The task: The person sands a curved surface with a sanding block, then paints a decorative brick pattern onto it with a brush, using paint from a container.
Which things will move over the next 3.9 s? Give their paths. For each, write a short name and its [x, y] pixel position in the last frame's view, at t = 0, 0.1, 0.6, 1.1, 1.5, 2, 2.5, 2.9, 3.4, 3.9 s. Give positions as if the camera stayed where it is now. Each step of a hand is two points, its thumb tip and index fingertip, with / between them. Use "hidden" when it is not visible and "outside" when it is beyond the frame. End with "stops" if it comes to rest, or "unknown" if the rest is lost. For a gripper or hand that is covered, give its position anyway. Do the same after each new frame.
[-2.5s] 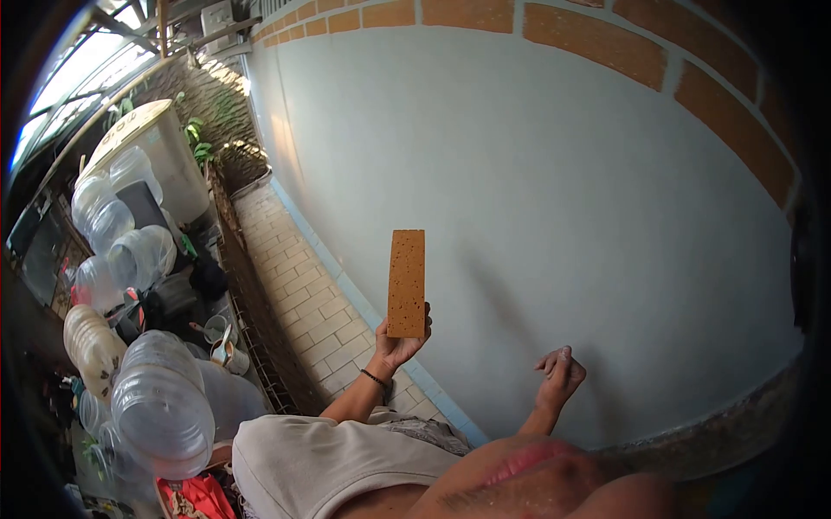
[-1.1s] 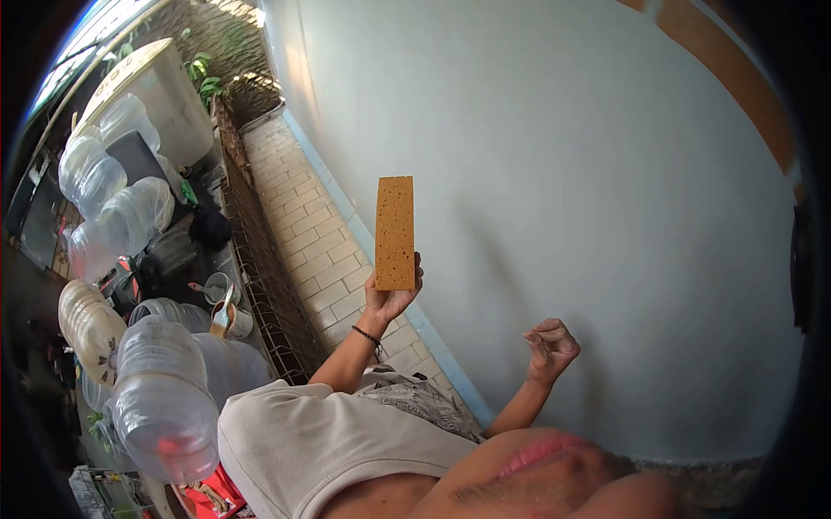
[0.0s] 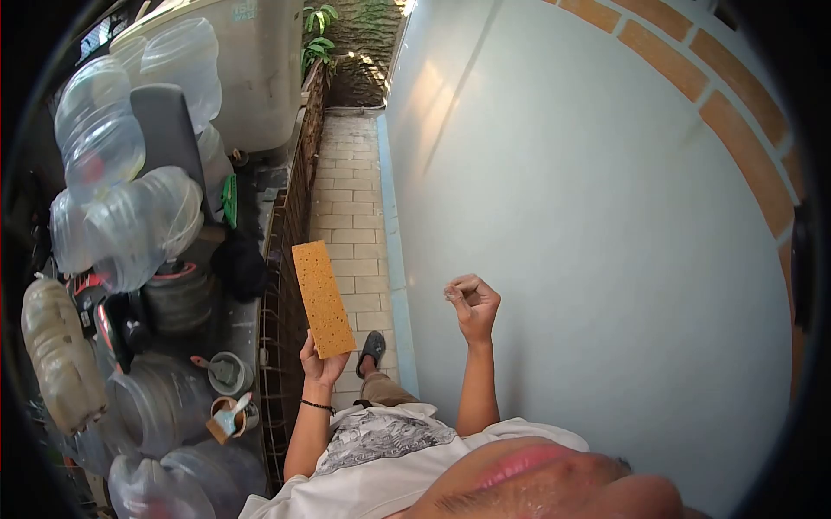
orange rectangular sponge block: [322, 298] [328, 262] [359, 151] [355, 88] [375, 67] [398, 41] [415, 27] [428, 28] outside outside
left hand: [309, 330]/[328, 311] [317, 292]/[334, 273] [352, 168]/[366, 159] [346, 97]/[358, 95] [366, 72]/[377, 72] [388, 44]/[398, 47] [403, 29]/[416, 32] [415, 27]/[426, 32] outside outside
right hand: [450, 285]/[456, 296] [448, 247]/[453, 257] [445, 139]/[452, 148] [414, 77]/[418, 83] [414, 65]/[416, 68] [422, 46]/[425, 47] [427, 42]/[428, 42] [423, 43]/[422, 44] [428, 45]/[427, 47] [437, 15]/[440, 16]

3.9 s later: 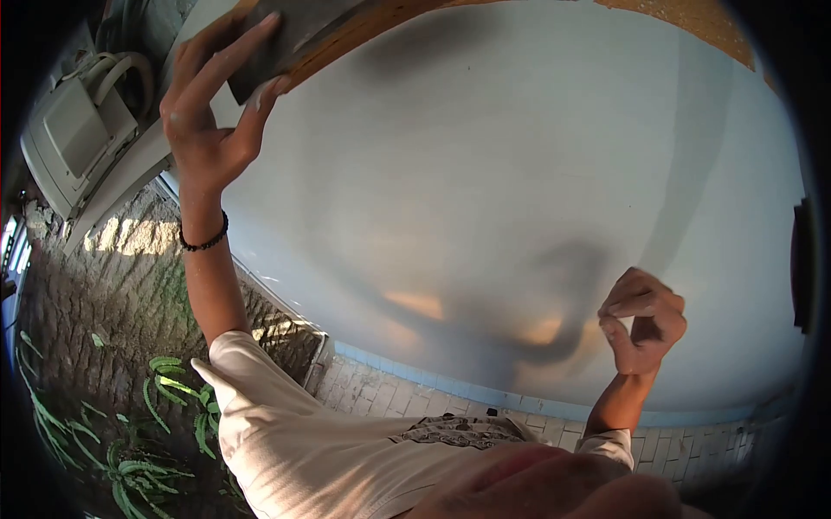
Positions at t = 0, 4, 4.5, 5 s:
orange rectangular sponge block: [318, 32] outside outside outside
left hand: [270, 74]/[270, 20] [234, 34]/[226, 21] [233, 39]/[223, 28] unknown
right hand: [598, 316]/[618, 313] outside outside unknown

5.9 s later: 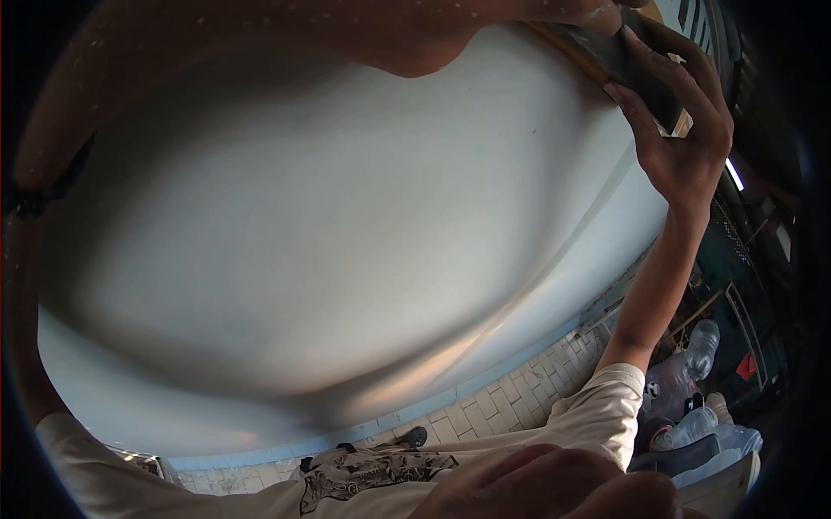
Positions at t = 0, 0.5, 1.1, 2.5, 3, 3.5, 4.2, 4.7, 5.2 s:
orange rectangular sponge block: [617, 65] [634, 81] [635, 80] [681, 54] [690, 247] [535, 377] [587, 377] [616, 374] [634, 349]
left hand: outside outside/[555, 8] [534, 18]/[560, 19] unknown
right hand: [614, 87]/[627, 36] [609, 85]/[625, 33] [613, 87]/[626, 32] [711, 124]/[748, 87] [663, 309]/[701, 281] [539, 391]/[529, 373] [590, 389]/[581, 375] [621, 386]/[613, 373] [638, 360]/[632, 347]

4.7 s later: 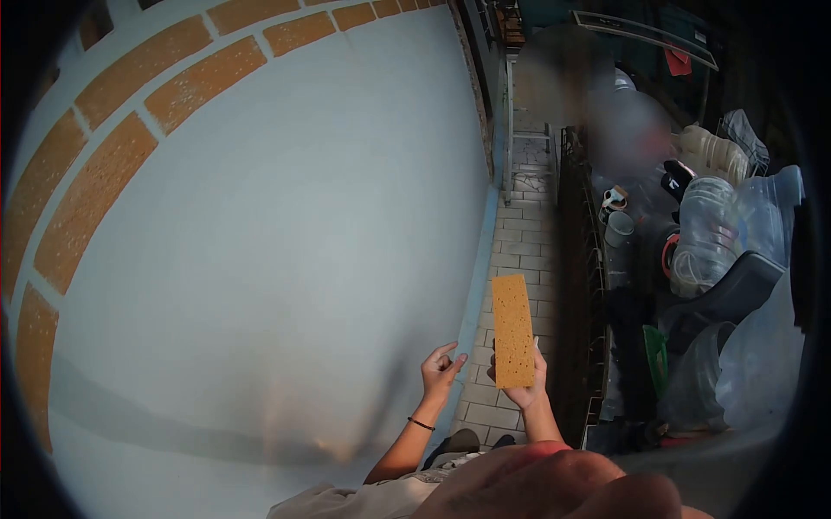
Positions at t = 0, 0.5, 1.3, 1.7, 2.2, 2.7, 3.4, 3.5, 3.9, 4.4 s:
orange rectangular sponge block: [513, 331] [528, 236] [566, 174] [554, 169] [555, 161] stops
left hand: [463, 356]/[458, 344] [507, 239]/[523, 243] [551, 167]/[564, 170] [548, 166]/[559, 165] [547, 156]/[560, 159] stops
right hand: [536, 338]/[506, 335] [547, 243]/[523, 237] [588, 196]/[574, 192] [610, 198]/[612, 196] [601, 203]/[601, 195] [618, 169]/[622, 168] [619, 175]/[623, 177] stops

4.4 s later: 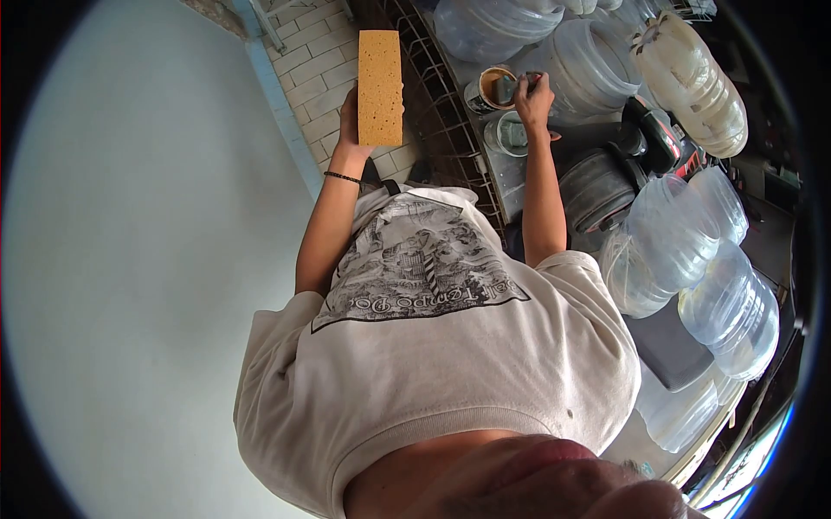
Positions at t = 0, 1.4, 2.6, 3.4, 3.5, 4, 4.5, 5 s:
orange rectangular sponge block: [379, 88] [378, 87] [376, 89] [383, 89] [382, 88] [399, 90] [469, 95] [478, 109]
paintbrush with blue ferrule and red-tipped handle: [512, 88] [514, 87] [530, 91] [531, 95] [534, 95] [539, 84] [549, 74] [574, 83]
left hand: [357, 85]/[390, 77] [354, 84]/[387, 77] [354, 87]/[384, 78] [358, 84]/[392, 79] [358, 85]/[391, 79] [381, 85]/[411, 82] [455, 80]/[480, 93] [470, 90]/[496, 104]
right hand: [524, 76]/[532, 79] [523, 73]/[531, 74] [547, 83]/[554, 84] [551, 89]/[558, 92] [554, 89]/[561, 94] [574, 90]/[570, 92] [596, 81]/[588, 76] [617, 76]/[607, 75]

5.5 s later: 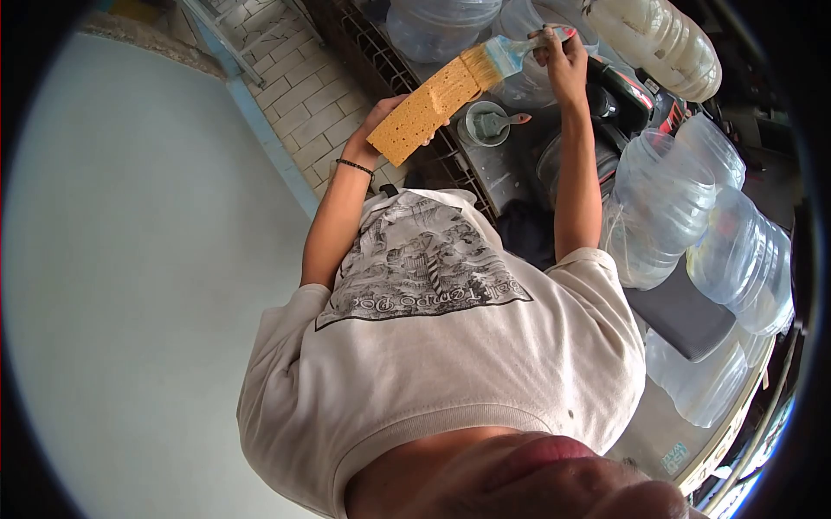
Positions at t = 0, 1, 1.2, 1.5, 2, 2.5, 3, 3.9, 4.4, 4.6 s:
orange rectangular sponge block: [425, 110] [427, 101] [418, 91] [405, 108] [342, 199] [379, 314] [383, 338] [360, 302] [343, 208] [346, 179]
paintbrush with blue ferrule and red-tipped handle: [509, 54] [470, 83] [449, 134] [435, 99] [367, 262] [417, 366] [414, 403] [385, 363] [324, 158] [336, 91]
left hand: [411, 96]/[438, 103] [407, 90]/[434, 92] [396, 85]/[421, 82] [380, 106]/[404, 99] [321, 213]/[334, 193] [371, 326]/[375, 310] [373, 351]/[375, 335] [350, 317]/[354, 297] [323, 224]/[339, 201] [322, 191]/[340, 171]
right hand: [547, 29]/[541, 29] [488, 95]/[490, 81] [475, 140]/[477, 130] [453, 111]/[452, 100] [393, 259]/[386, 262] [402, 361]/[395, 355] [424, 396]/[418, 401] [405, 352]/[394, 364] [317, 125]/[312, 118] [352, 54]/[355, 47]

